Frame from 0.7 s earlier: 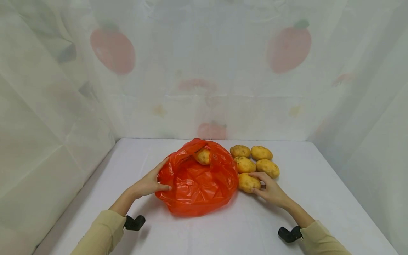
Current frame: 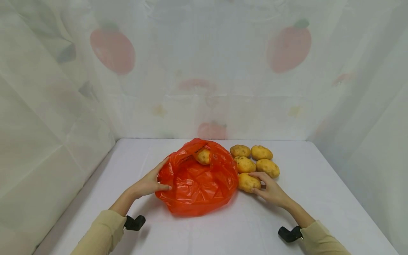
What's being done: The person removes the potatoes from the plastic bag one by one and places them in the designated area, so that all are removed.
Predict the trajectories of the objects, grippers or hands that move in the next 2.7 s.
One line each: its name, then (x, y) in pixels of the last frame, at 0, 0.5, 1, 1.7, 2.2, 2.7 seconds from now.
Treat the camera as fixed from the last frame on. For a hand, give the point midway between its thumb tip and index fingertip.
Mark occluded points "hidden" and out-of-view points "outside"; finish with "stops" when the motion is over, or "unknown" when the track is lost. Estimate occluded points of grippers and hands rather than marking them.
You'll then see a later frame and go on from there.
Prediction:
right hand: (247, 183) (248, 182) (251, 174) (240, 162) (225, 159) (211, 151)

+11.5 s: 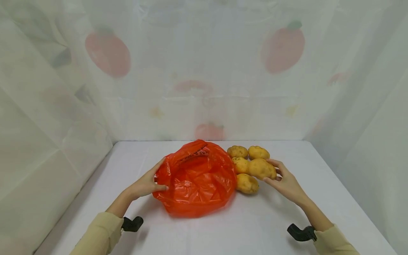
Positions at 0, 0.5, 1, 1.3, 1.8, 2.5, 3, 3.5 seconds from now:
yellow potato: (262, 169) (268, 177) (273, 181) (273, 184) stops
right hand: (261, 170) (267, 177) (272, 181) (272, 184) stops

